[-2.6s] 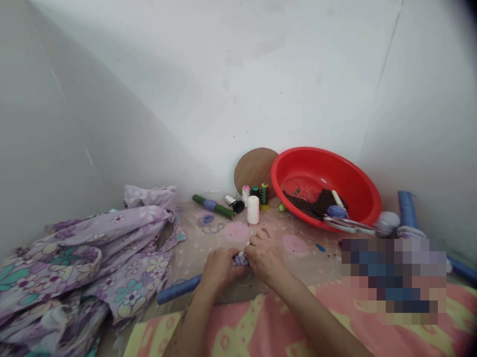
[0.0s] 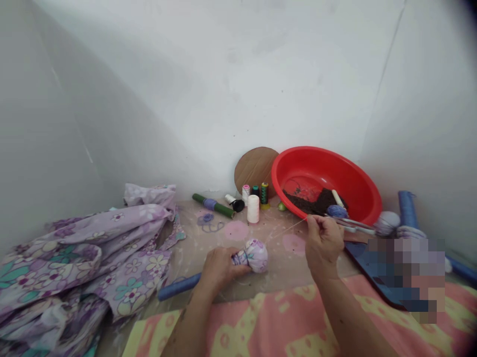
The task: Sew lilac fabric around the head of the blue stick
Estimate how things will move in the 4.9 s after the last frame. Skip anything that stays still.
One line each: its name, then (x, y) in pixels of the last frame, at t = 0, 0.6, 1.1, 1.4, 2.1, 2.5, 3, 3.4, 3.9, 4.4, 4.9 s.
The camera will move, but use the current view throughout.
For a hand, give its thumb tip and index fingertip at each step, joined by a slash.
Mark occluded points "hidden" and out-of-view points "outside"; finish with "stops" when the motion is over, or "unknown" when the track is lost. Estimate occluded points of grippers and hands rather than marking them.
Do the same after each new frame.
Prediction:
sewing needle with white thread: (307, 218) (248, 247) (246, 250) (246, 250) (244, 252) (245, 252) (254, 259) (260, 250) (245, 255) stops
left hand: (249, 267)/(240, 262) (248, 265)/(244, 259) (248, 264)/(243, 260) (247, 262)/(243, 261) (242, 259)/(243, 259) (244, 259)/(243, 266) (239, 254)/(237, 248) unknown
right hand: (312, 219)/(308, 222) (253, 252)/(248, 250) (246, 251)/(248, 253) (248, 247)/(250, 253) (247, 249)/(247, 254) (246, 250)/(248, 255) (260, 259)/(258, 264) (264, 253)/(261, 248) (251, 256)/(244, 260) (252, 257)/(246, 262) (252, 261)/(243, 260)

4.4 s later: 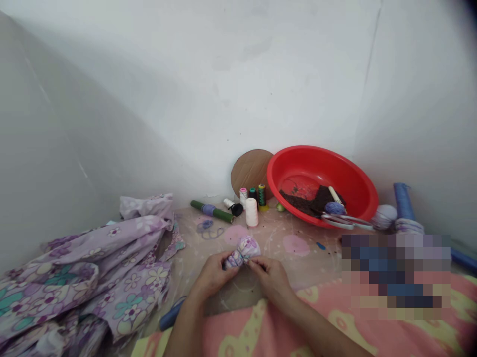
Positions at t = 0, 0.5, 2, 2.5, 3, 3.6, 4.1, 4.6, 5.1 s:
left hand: (239, 267)/(242, 257) (240, 259)/(238, 264) (240, 262)/(238, 260) (240, 262)/(239, 263) (241, 262)/(239, 264) (241, 263)/(239, 273) (241, 264)/(240, 272) (241, 265)/(240, 269) (242, 269)/(242, 267)

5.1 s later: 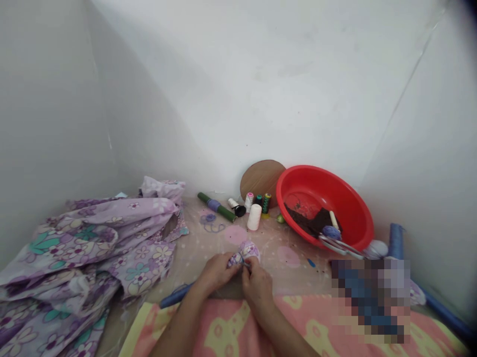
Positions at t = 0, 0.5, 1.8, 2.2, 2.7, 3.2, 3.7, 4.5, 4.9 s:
blue stick with lilac fabric head: (224, 267) (225, 268) (218, 258) (217, 257) (222, 265) (219, 252) (216, 250) (214, 252) (225, 262)
sewing needle with white thread: (244, 261) (245, 258) (250, 257) (238, 267) (265, 248) (250, 257) (256, 254) (278, 248) (260, 246)
left hand: (239, 265)/(238, 263) (242, 267)/(240, 264) (238, 254)/(228, 252) (236, 255)/(227, 250) (240, 265)/(233, 260) (234, 248)/(228, 241) (232, 246)/(226, 240) (229, 246)/(224, 238) (242, 262)/(237, 256)
right hand: (247, 267)/(245, 264) (249, 269)/(244, 259) (254, 268)/(248, 260) (243, 271)/(238, 272) (269, 252)/(264, 246) (259, 265)/(250, 258) (261, 255)/(257, 257) (279, 249)/(278, 249) (262, 252)/(258, 241)

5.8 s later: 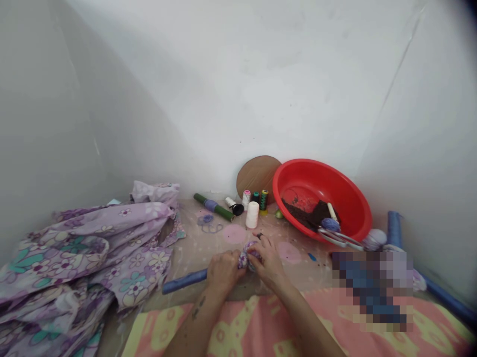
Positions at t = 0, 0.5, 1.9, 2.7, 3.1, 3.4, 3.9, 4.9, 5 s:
sewing needle with white thread: (248, 252) (255, 242) (246, 253) (288, 228) (245, 253) (246, 251) (298, 231) (276, 236) (286, 235)
right hand: (251, 255)/(248, 253) (257, 242)/(256, 246) (250, 256)/(249, 261) (289, 235)/(287, 229) (249, 256)/(244, 256) (249, 253)/(248, 258) (299, 234)/(297, 231) (277, 239)/(275, 239) (287, 236)/(285, 236)

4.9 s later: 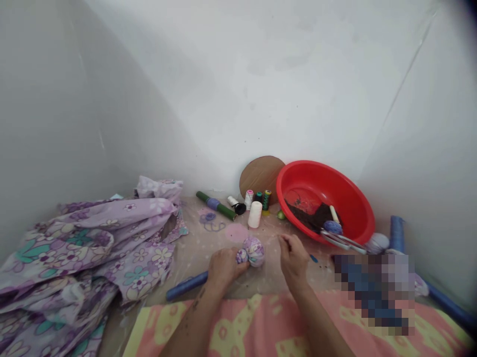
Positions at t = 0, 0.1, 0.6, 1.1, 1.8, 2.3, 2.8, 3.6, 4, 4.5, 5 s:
sewing needle with white thread: (279, 236) (289, 235) (322, 233) (335, 237) (251, 257) (248, 258) (247, 259) (247, 260) (247, 261) (247, 259) (249, 255)
left hand: (248, 261)/(239, 257) (248, 261)/(239, 257) (248, 262)/(239, 258) (244, 263)/(243, 252) (244, 258)/(244, 249) (241, 253)/(242, 247) (241, 252)/(240, 246) (241, 253)/(240, 246) (241, 253)/(241, 248) (242, 253)/(241, 249) (243, 255)/(243, 253)
right hand: (281, 239)/(278, 239) (291, 237)/(288, 236) (327, 235)/(324, 234) (339, 237)/(337, 234) (254, 258)/(250, 263) (251, 261)/(244, 262) (250, 265)/(243, 257) (250, 266)/(242, 259) (251, 266)/(245, 268) (250, 261)/(244, 263) (250, 263)/(246, 257)

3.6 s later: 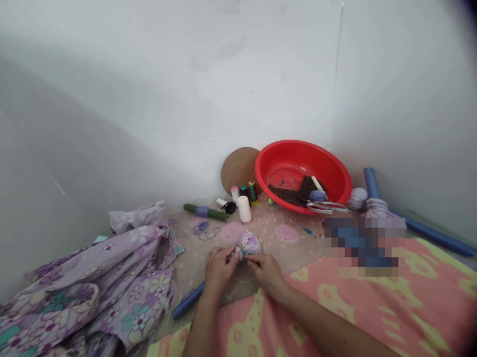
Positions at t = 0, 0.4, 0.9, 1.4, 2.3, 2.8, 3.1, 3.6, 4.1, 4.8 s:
sewing needle with white thread: (246, 258) (246, 258) (246, 256) (246, 252) (259, 249) (254, 285) (250, 261) (244, 223) (243, 237) (240, 248)
left hand: (237, 253)/(237, 246) (238, 253)/(238, 247) (238, 253)/(238, 249) (240, 255)/(241, 252) (236, 251)/(237, 248) (236, 248)/(235, 251) (241, 253)/(234, 251) (243, 254)/(233, 252) (244, 253)/(235, 255) (247, 260)/(239, 259)
right hand: (250, 262)/(241, 258) (251, 261)/(246, 266) (249, 258)/(245, 261) (250, 260)/(244, 255) (261, 250)/(256, 246) (258, 288)/(255, 296) unknown

